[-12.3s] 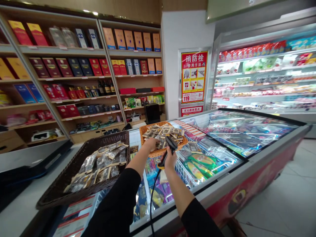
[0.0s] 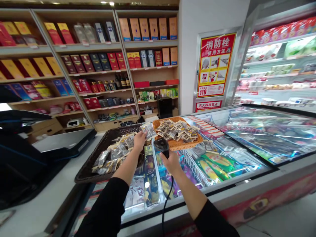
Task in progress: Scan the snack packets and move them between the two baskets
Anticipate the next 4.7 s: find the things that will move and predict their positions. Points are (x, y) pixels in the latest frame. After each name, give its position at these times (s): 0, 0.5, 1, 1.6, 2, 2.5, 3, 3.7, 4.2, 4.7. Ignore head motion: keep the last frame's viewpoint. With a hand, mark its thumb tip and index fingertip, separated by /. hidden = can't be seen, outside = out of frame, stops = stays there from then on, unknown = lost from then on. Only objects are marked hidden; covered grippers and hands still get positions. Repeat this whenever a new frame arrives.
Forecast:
black corded barcode scanner: (162, 147) (162, 147) (164, 147) (190, 136) (201, 138) (200, 139) (163, 147) (167, 146) (168, 146) (171, 144)
clear snack packet with tan edges: (149, 130) (151, 133) (135, 130) hidden hidden hidden hidden hidden hidden hidden
clear snack packet with tan edges: hidden hidden hidden hidden (190, 129) (178, 123) (151, 134) (156, 133) (154, 133) (136, 136)
left hand: (149, 131)/(148, 132) (151, 133)/(149, 131) (135, 134)/(135, 128) (145, 130)/(148, 125) (191, 130)/(191, 127) (179, 125)/(178, 125) (149, 133)/(147, 131) (155, 136)/(151, 135) (152, 136)/(148, 137) (136, 137)/(139, 133)
right hand: (161, 153)/(161, 154) (160, 154)/(162, 156) (162, 152)/(163, 157) (188, 137)/(187, 142) (199, 139)/(198, 143) (198, 139)/(197, 144) (162, 148)/(161, 150) (165, 149)/(165, 153) (167, 149)/(165, 152) (170, 147)/(169, 149)

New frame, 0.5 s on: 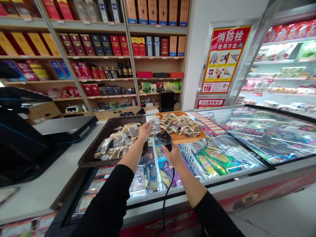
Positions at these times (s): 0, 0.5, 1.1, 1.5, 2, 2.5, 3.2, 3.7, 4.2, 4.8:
black corded barcode scanner: (165, 140) (167, 140) (195, 130) (205, 134) (204, 134) (167, 139) (171, 138) (172, 138) (175, 137) (197, 133)
clear snack packet with tan edges: (154, 124) (139, 121) hidden hidden hidden hidden hidden hidden hidden hidden
clear snack packet with tan edges: hidden hidden hidden (193, 124) (182, 117) (155, 126) (159, 125) (157, 125) (139, 126) hidden
left hand: (154, 125)/(152, 123) (139, 124)/(138, 119) (149, 122)/(152, 116) (195, 125)/(195, 122) (183, 119)/(182, 119) (153, 124)/(151, 122) (158, 128)/(155, 127) (155, 128)/(151, 128) (139, 128)/(142, 124) (154, 124)/(155, 119)
right hand: (163, 146)/(164, 148) (165, 144)/(166, 149) (193, 131)/(191, 136) (203, 134)/(200, 138) (202, 134)/(200, 139) (166, 140)/(164, 142) (169, 141)/(168, 146) (171, 142)/(168, 144) (174, 140)/(172, 141) (194, 133)/(193, 137)

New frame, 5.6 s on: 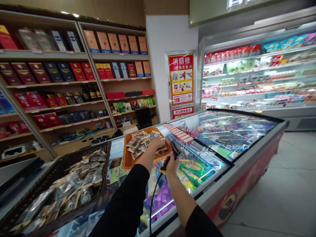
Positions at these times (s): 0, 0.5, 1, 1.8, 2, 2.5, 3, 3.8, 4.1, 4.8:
black corded barcode scanner: (174, 151) (173, 153) (139, 161) (136, 167) (136, 167) (140, 166) (159, 155) (167, 154) (155, 155) (135, 168)
clear snack packet with tan edges: (161, 144) (152, 144) (121, 157) (122, 156) (123, 155) (107, 153) hidden hidden hidden hidden
clear snack packet with tan edges: hidden hidden hidden hidden hidden hidden hidden (152, 149) (133, 150) (121, 151)
left hand: (166, 144)/(163, 142) (155, 151)/(153, 143) (124, 157)/(122, 154) (126, 159)/(126, 154) (126, 159)/(126, 154) (102, 160)/(108, 151) (106, 159)/(103, 151) (154, 146)/(154, 144) (134, 147)/(134, 146) (125, 153)/(124, 150)
right hand: (172, 151)/(171, 156) (170, 152)/(169, 159) (137, 166)/(139, 169) (133, 176)/(135, 186) (134, 177)/(134, 185) (137, 174)/(137, 178) (155, 158)/(155, 159) (164, 155)/(162, 157) (151, 160)/(150, 162) (132, 177)/(135, 180)

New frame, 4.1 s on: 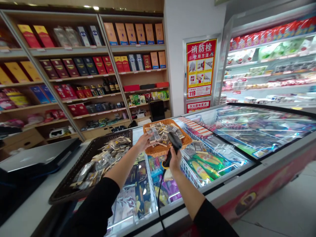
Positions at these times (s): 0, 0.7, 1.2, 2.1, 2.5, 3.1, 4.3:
black corded barcode scanner: (174, 143) (156, 152) (159, 152) (178, 143) (176, 144) (158, 151) (168, 148)
clear snack packet with tan edges: (153, 137) (142, 137) (130, 138) hidden hidden hidden hidden
clear snack packet with tan edges: hidden hidden hidden (166, 136) (158, 137) (144, 139) (100, 159)
left hand: (153, 134)/(153, 133) (146, 139)/(145, 137) (130, 141)/(133, 135) (167, 142)/(164, 136) unknown
right hand: (171, 146)/(169, 149) (154, 159)/(156, 162) (157, 156)/(159, 161) (176, 144)/(176, 150) (173, 145)/(172, 151) (157, 157)/(157, 161) (166, 151)/(166, 154)

